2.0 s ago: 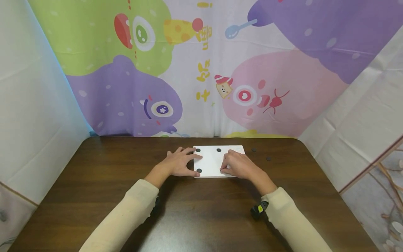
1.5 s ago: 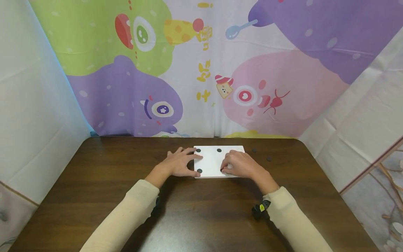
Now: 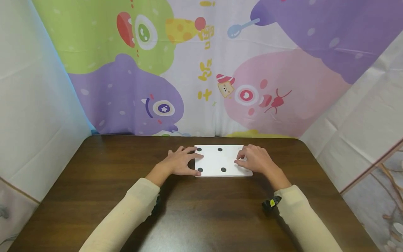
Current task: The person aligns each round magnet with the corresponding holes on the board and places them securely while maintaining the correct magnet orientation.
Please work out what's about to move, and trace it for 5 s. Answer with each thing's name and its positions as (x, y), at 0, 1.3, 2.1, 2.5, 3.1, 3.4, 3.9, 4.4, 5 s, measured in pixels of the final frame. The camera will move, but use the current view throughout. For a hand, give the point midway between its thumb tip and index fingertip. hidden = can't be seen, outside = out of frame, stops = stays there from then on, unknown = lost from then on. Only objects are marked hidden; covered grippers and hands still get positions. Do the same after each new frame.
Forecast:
right hand: (233, 160) (242, 154) (245, 150) (246, 150) (247, 149) stops

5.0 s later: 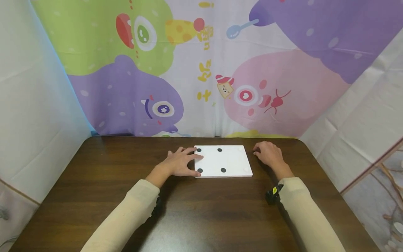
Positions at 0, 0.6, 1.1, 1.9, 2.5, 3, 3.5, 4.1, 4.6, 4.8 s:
round black magnet: (256, 150) (255, 150) (255, 151) (252, 151) (249, 153) (247, 154) (246, 157) (245, 161) (245, 164) (245, 165)
right hand: (249, 151) (249, 151) (248, 151) (245, 151) (243, 152) (242, 154) (241, 156) (240, 159) (241, 163) (242, 165)

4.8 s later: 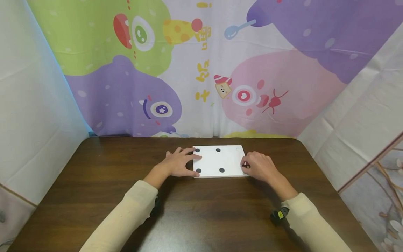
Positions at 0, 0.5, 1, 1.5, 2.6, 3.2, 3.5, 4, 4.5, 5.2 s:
right hand: (240, 165) (241, 167) (241, 168) (241, 168) (244, 160) (250, 158) (252, 156) (257, 151) (259, 152) (261, 156)

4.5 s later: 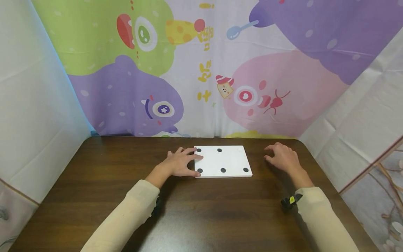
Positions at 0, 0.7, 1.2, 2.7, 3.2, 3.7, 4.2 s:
round black magnet: hidden (269, 158) (269, 158) (266, 155) (262, 154) (257, 153) (251, 151)
right hand: (260, 152) (262, 157) (263, 157) (259, 155) (256, 154) (250, 152) (245, 151)

